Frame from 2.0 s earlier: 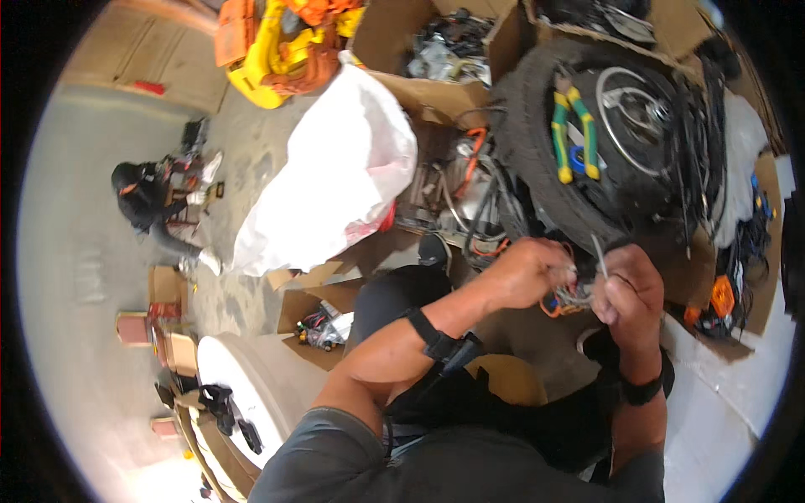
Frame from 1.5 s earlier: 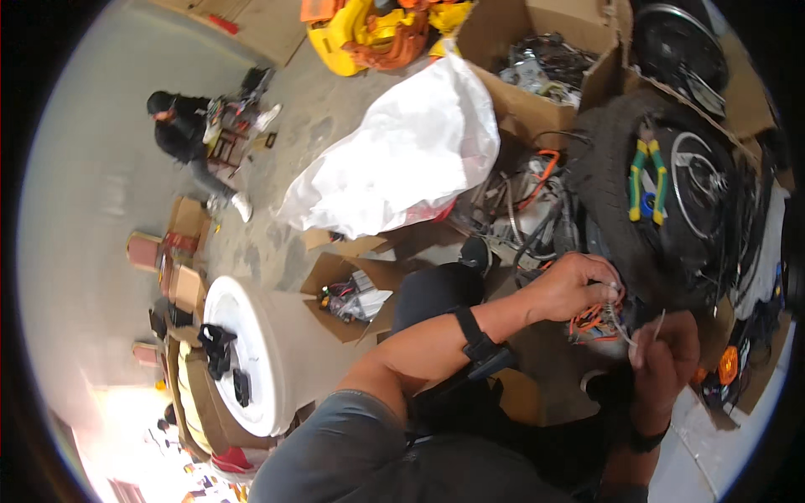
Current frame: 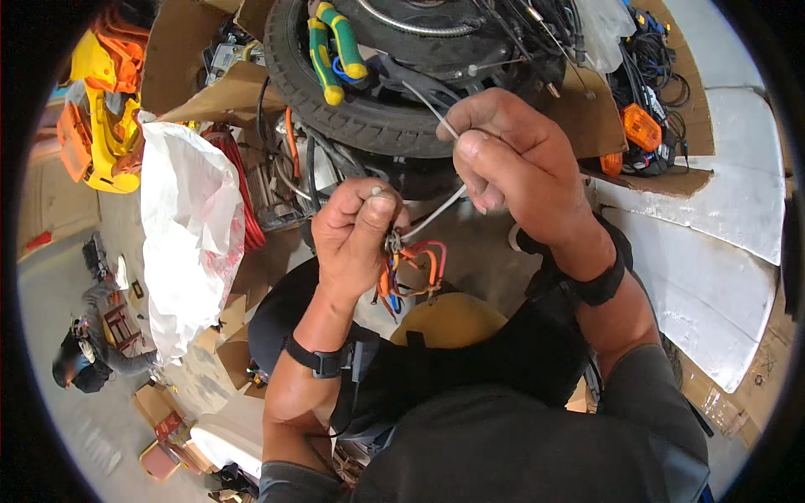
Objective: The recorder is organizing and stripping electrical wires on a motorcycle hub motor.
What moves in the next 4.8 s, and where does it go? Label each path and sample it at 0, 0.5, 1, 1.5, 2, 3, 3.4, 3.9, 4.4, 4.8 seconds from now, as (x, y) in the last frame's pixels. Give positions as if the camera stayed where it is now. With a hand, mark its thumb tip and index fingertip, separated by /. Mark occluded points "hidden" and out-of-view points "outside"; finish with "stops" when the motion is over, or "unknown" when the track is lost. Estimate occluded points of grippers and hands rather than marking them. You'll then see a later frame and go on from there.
white zip tie: (443, 207) (455, 243) (447, 242) (424, 251) (420, 243) (419, 244) (418, 243) (423, 246) (431, 246) (436, 253)
bunch of short colored wires with ring terminals: (402, 264) (396, 267) (384, 260) (379, 258) (382, 256) (385, 258) stops
left hand: (384, 201)/(393, 204) (381, 190)/(391, 193) (365, 189)/(379, 187) (350, 192)/(371, 184) (357, 191)/(375, 188) (361, 193)/(379, 187) (368, 194)/(384, 187) (376, 201)/(389, 190) (372, 207)/(386, 193) (376, 211)/(383, 189)
right hand: (467, 144)/(447, 141) (439, 188)/(421, 174) (438, 195)/(413, 176) (427, 216)/(402, 201) (426, 207)/(405, 190) (425, 214)/(407, 195) (424, 215)/(410, 196) (417, 215)/(409, 203) (413, 210)/(411, 199) (404, 213)/(397, 214)

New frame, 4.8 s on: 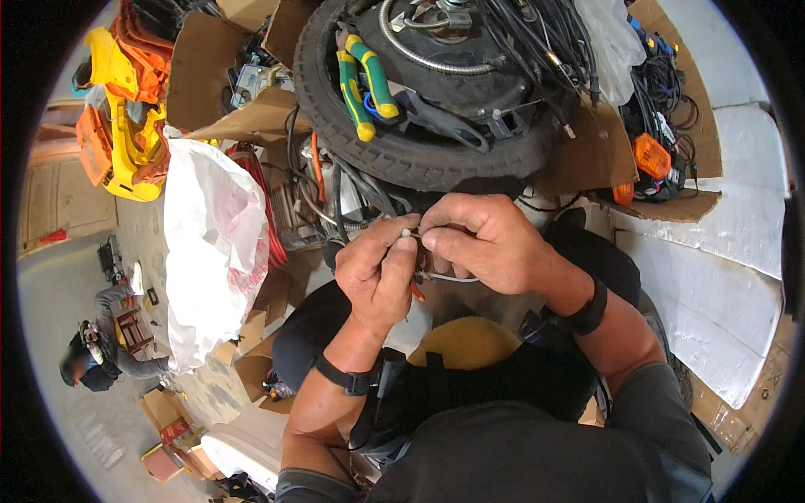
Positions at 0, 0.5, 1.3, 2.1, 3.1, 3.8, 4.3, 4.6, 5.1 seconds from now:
white zip tie: (460, 279) (463, 285) (469, 297) (477, 268) (467, 263) (466, 272) stops
bunch of short colored wires with ring terminals: (418, 284) (420, 287) (433, 290) (362, 285) (426, 276) (422, 271) (424, 272) stops
left hand: (405, 238)/(412, 218) (412, 249)/(415, 217) (423, 257)/(433, 224) (446, 235)/(441, 186) (414, 233)/(423, 233) (402, 231)/(410, 223) (407, 233)/(414, 229) (413, 237)/(418, 232) (425, 239)/(429, 234)
right hand: (432, 242)/(425, 242) (431, 240)/(426, 245) (434, 248)/(431, 252) (457, 217)/(450, 222) (450, 198)/(431, 217) (430, 225)/(437, 245) (431, 220)/(440, 245) (429, 223)/(430, 224) (428, 225)/(419, 216)

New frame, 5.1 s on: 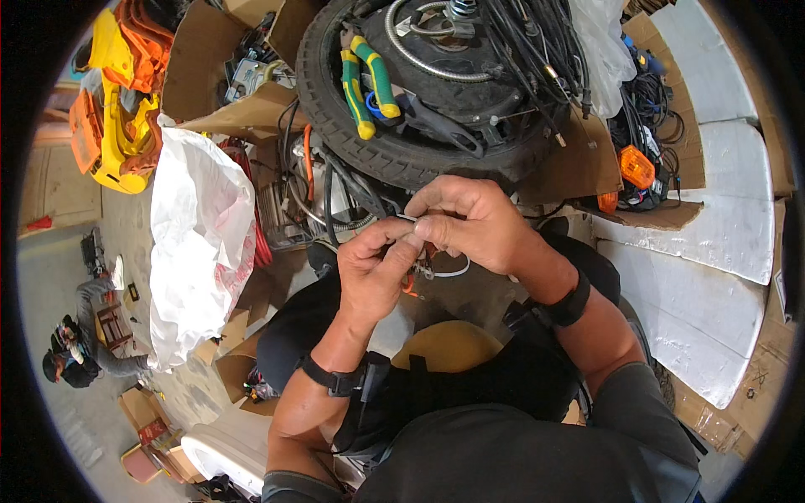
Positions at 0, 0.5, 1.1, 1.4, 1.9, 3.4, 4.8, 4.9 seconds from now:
white zip tie: (455, 273) (442, 257) (439, 257) (437, 255) (432, 246) (397, 201) (407, 223) (407, 224)
bunch of short colored wires with ring terminals: (415, 277) (403, 266) (406, 266) (405, 265) (402, 264) (416, 250) (388, 267) (387, 268)
left hand: (416, 240)/(420, 234) (383, 223)/(392, 218) (391, 227)/(397, 224) (393, 228)/(398, 224) (374, 215)/(384, 215) (379, 214)/(386, 215) (320, 206)/(338, 198) (319, 206)/(337, 198)
right hand: (420, 225)/(411, 216) (428, 216)/(411, 211) (430, 213)/(419, 216) (430, 212)/(421, 216) (426, 215)/(414, 211) (421, 206)/(419, 199) (403, 266)/(390, 245) (402, 266)/(387, 244)

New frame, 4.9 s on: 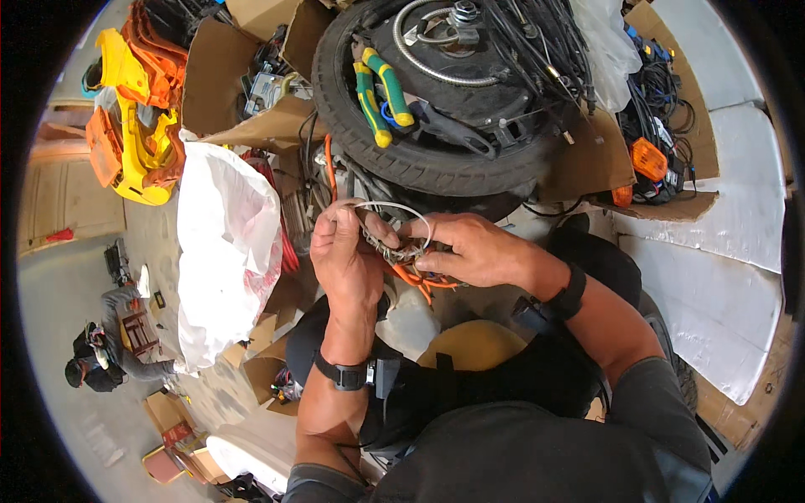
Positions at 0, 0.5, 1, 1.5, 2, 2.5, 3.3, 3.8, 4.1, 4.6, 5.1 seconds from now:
white zip tie: (428, 226) (432, 225) (433, 215) (442, 221) (452, 225) (437, 224) (426, 229) (424, 229) (430, 219) stops
bunch of short colored wires with ring terminals: (410, 269) (402, 264) (408, 263) (418, 275) (421, 274) (430, 265) (428, 274) (421, 271) stops
left hand: (342, 211)/(359, 203) (353, 209)/(362, 200) (358, 202)/(369, 194) (383, 202)/(394, 200) (400, 202)/(406, 198) (367, 196)/(381, 193) (358, 199)/(374, 197) (358, 202)/(380, 201) (361, 198)/(377, 199) (361, 199)/(380, 197) (397, 208)/(405, 208)
right hand: (424, 267)/(410, 246) (425, 259)/(415, 244) (422, 259)/(415, 243) (427, 278)/(424, 262) (440, 265)/(437, 253) (414, 273)/(412, 242) (429, 256)/(426, 243) (443, 252)/(430, 232) (431, 251)/(425, 238) (432, 244)/(425, 232) (434, 227)/(423, 220)

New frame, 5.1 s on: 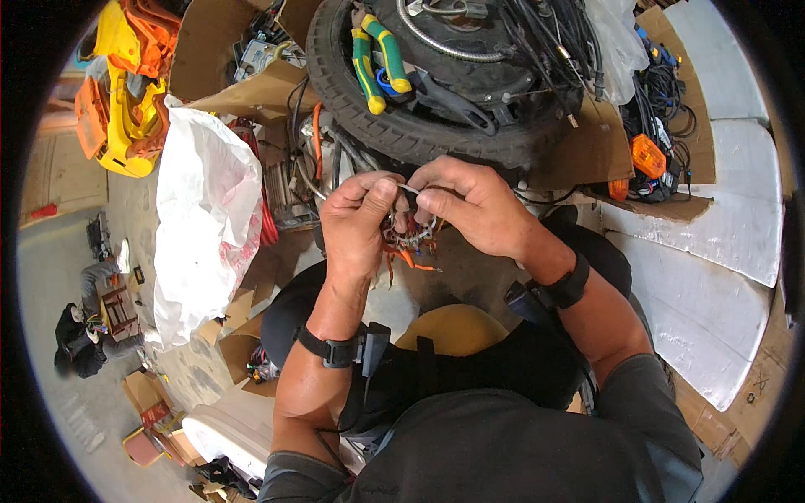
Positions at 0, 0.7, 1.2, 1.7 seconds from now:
left hand: (386, 180)/(394, 181) (403, 188)/(406, 187) (414, 195)/(415, 203) (392, 184)/(397, 185)

